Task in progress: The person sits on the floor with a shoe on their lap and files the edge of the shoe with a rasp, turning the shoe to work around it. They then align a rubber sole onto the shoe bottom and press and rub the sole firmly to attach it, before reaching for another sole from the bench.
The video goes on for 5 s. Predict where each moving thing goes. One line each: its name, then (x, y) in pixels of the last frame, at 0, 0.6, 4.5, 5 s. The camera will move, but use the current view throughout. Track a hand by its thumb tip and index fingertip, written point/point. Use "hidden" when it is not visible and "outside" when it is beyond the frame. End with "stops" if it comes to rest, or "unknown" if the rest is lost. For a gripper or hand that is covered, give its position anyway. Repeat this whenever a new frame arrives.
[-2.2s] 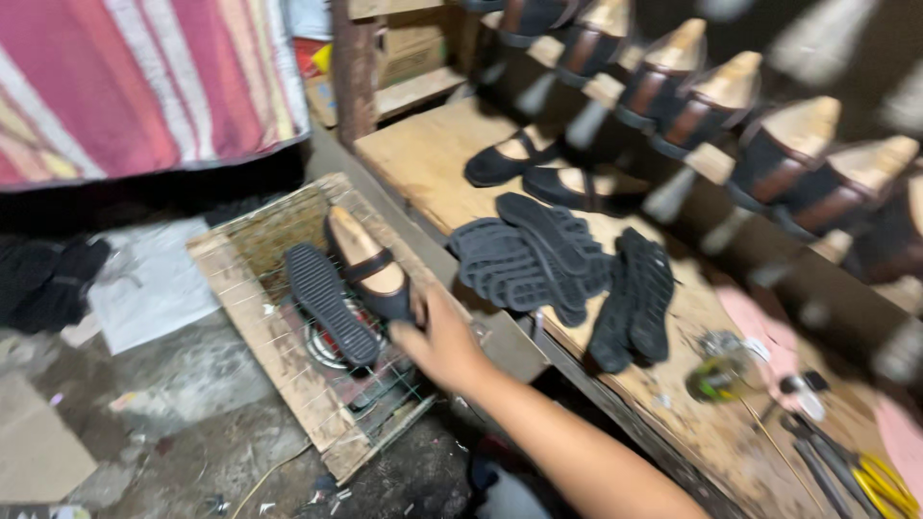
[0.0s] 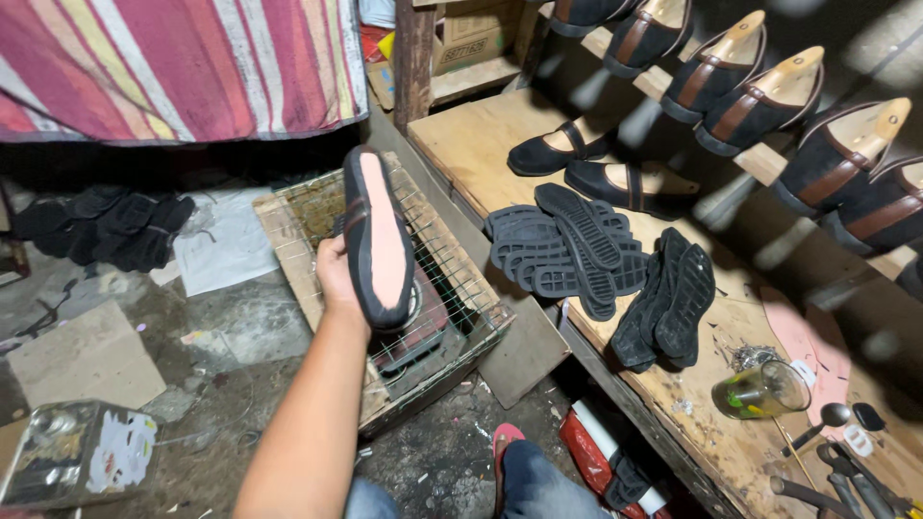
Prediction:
black shoe with brown strap on a last: (378, 238) outside outside outside
left hand: (344, 213)/(389, 196) (465, 452)/(523, 488) outside/(482, 464) (495, 489)/(511, 445)

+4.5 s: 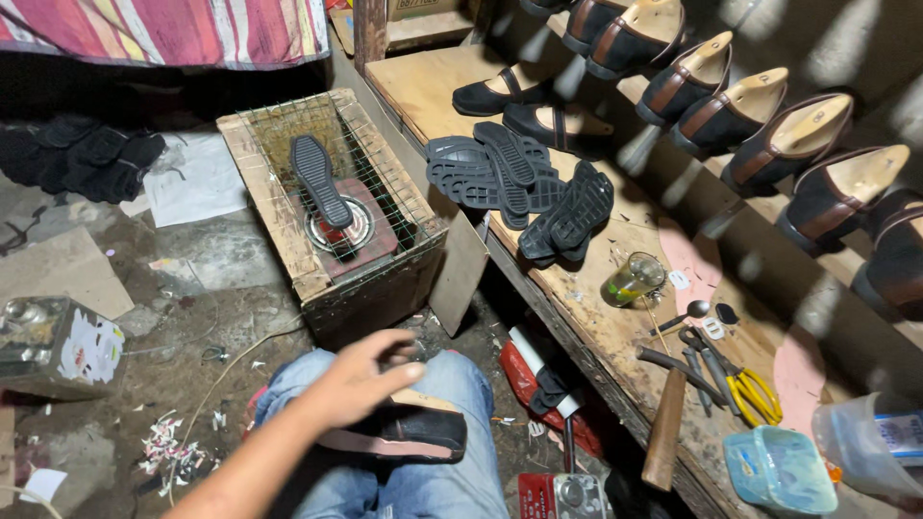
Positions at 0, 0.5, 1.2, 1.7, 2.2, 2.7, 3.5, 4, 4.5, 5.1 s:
black shoe with brown strap on a last: hidden (440, 348) (449, 233) (356, 157) (359, 169) stops
black ribbed rubber sole: (320, 182) (320, 182) (310, 162) (230, 225) (184, 312) (188, 364) (238, 317) (226, 233) (218, 283) (344, 350)
black ribbed rubber sole: (580, 209) (580, 209) (580, 209) (580, 209) (580, 209) (590, 212) (277, 258) (257, 173) (319, 180) (320, 191)
left hand: (419, 372)/(417, 338) (415, 327)/(435, 308) (379, 224)/(338, 189) (236, 247)/(229, 223) (160, 363)/(146, 338) (143, 346)/(179, 322) (263, 255)/(297, 268) (226, 154)/(246, 173) (179, 233)/(215, 240) (315, 288)/(322, 271)
right hand: (733, 414)/(792, 401) (507, 425)/(554, 359) (451, 249)/(451, 232) (351, 163)/(357, 136) (390, 193)/(406, 167) (583, 226)/(603, 215) (359, 310)/(361, 281) (294, 193)/(292, 169) (320, 202)/(330, 195) (379, 303)/(347, 342)

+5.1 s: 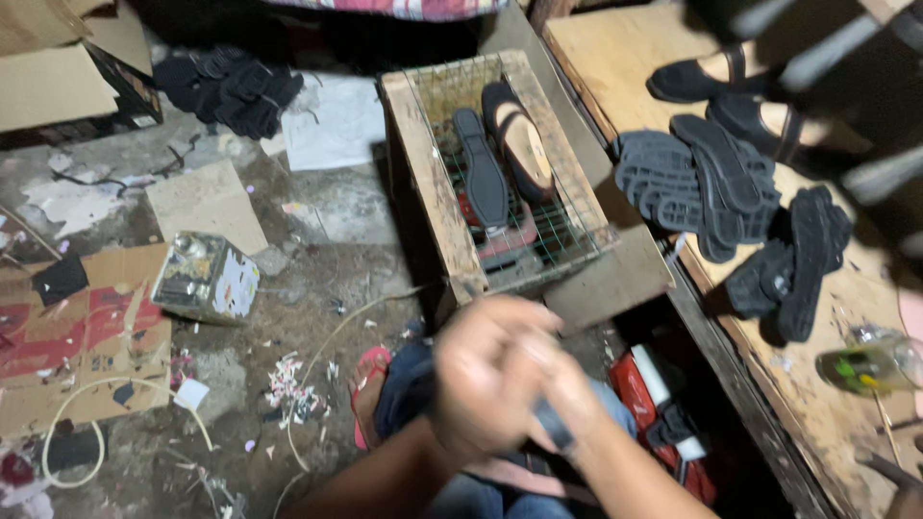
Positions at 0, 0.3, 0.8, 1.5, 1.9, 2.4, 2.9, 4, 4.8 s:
black shoe with brown strap on a last: (519, 470) (516, 461) (544, 448) (614, 441) (621, 432) (598, 432) (600, 433) (567, 442) (558, 442)
black ribbed rubber sole: (548, 418) (632, 431) (651, 479) (629, 499) (617, 487) (606, 474) (607, 475) (573, 476) (564, 472)
left hand: (527, 340)/(532, 317) (474, 419)/(450, 359) (534, 440)/(513, 393) (620, 423)/(629, 365) (613, 421)/(637, 377) (637, 452)/(633, 382) (633, 443)/(632, 382) (588, 448)/(594, 394) (574, 440)/(571, 391)
right hand: (537, 324)/(495, 357) (642, 399)/(613, 372) (678, 495)/(658, 455) (653, 507)/(648, 480) (627, 490)/(623, 466) (621, 483)/(615, 457) (622, 482)/(615, 456) (585, 496)/(580, 464) (577, 488)/(573, 464)

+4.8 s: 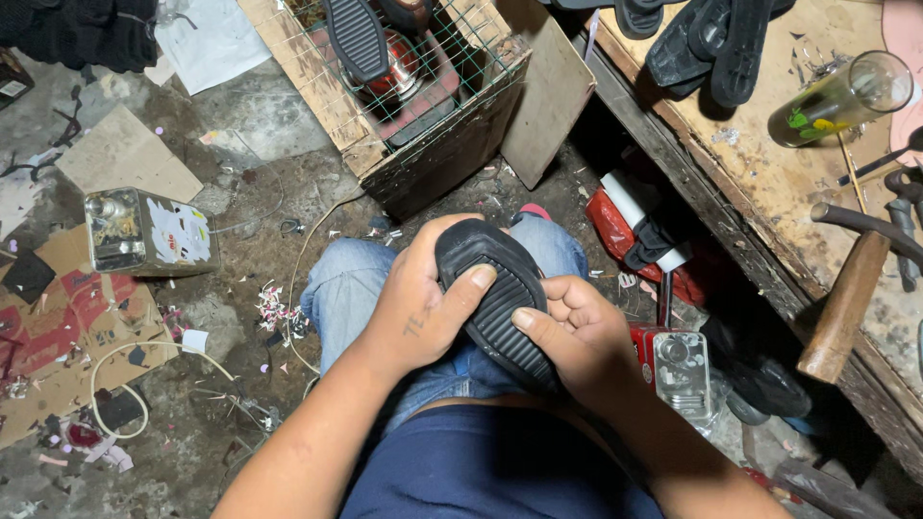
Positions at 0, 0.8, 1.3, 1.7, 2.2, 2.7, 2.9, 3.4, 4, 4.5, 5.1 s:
black shoe with brown strap on a last: (487, 281) (463, 293) (455, 326) (455, 334) (504, 310) (492, 321) (433, 335) (441, 335) (482, 272) (526, 278) (527, 272)
black ribbed rubber sole: (499, 307) (471, 269) (458, 358) (458, 366) (458, 318) (463, 329) (468, 345) (488, 374) (514, 323) (541, 329) (544, 326)
left hand: (486, 272)/(480, 225) (387, 227)/(390, 219) (394, 306)/(393, 328) (540, 281)/(529, 332) (488, 224)/(512, 250) (432, 207)/(495, 249) (403, 219)/(484, 224) (390, 294)/(480, 250) (434, 201)/(497, 207) (501, 211)/(531, 225) (503, 215)/(531, 230)
right hand: (524, 319)/(520, 299) (563, 284)/(550, 274) (544, 358)/(540, 332) (544, 347)/(539, 318) (452, 193)/(465, 172) (459, 207)/(465, 193) (489, 284)/(496, 240) (542, 326)/(547, 272) (549, 313)/(557, 269) (567, 315)/(572, 281) (568, 308)/(569, 275)

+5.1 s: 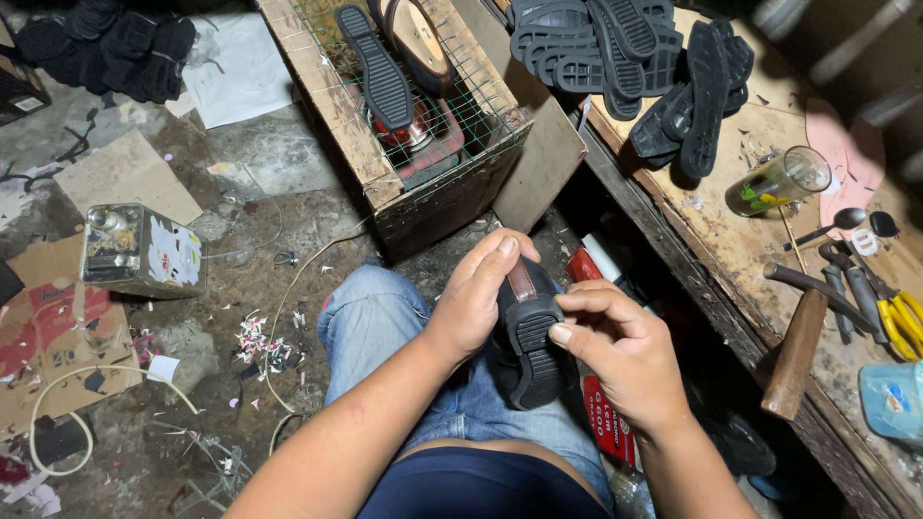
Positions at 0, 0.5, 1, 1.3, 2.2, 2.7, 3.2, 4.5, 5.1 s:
black shoe with brown strap on a last: (524, 300) (520, 300) (522, 310) (508, 320) (517, 336) (514, 332) (516, 336) (445, 341) (444, 349)
black ribbed rubber sole: (537, 350) (533, 350) (527, 358) (518, 362) (543, 336) (543, 327) (547, 329) (459, 368) (458, 373)
left hand: (508, 245)/(529, 262) (502, 247)/(526, 265) (515, 301)/(532, 268) (525, 357)/(521, 281) (529, 288)/(546, 248) (515, 261)/(541, 238) (520, 272)/(542, 241) (449, 377)/(459, 329) (440, 376)/(447, 342)
right hand: (558, 336)/(561, 306) (553, 339)/(554, 309) (546, 352)/(550, 320) (535, 364)/(539, 331) (552, 328)/(569, 290) (533, 329)/(555, 294) (531, 337)/(545, 306) (461, 385)/(474, 361) (450, 393)/(473, 364)

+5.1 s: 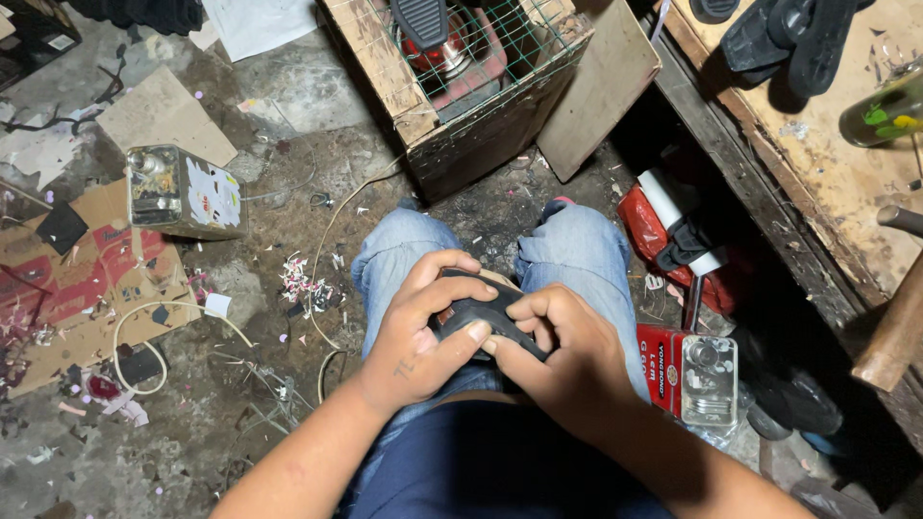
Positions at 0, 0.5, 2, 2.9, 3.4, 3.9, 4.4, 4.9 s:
black shoe with brown strap on a last: (483, 303) (472, 285) (490, 275) (491, 257) (490, 269) (498, 268) (499, 270) (489, 267)
black ribbed rubber sole: (498, 329) (461, 314) (489, 247) (492, 282) (494, 296) (503, 297) (501, 298) (489, 295)
left hand: (479, 331)/(486, 296) (426, 313)/(424, 277) (473, 293)/(457, 215) (481, 299)/(450, 249) (484, 304)/(455, 259) (479, 302)/(451, 266) (479, 303)/(475, 262) (473, 294)/(465, 273)
right hand: (490, 348)/(514, 319) (461, 324)/(466, 284) (523, 298)/(545, 209) (515, 301)/(536, 245) (517, 296)/(535, 269) (539, 298)/(556, 246) (520, 305)/(524, 267) (496, 291)/(503, 273)

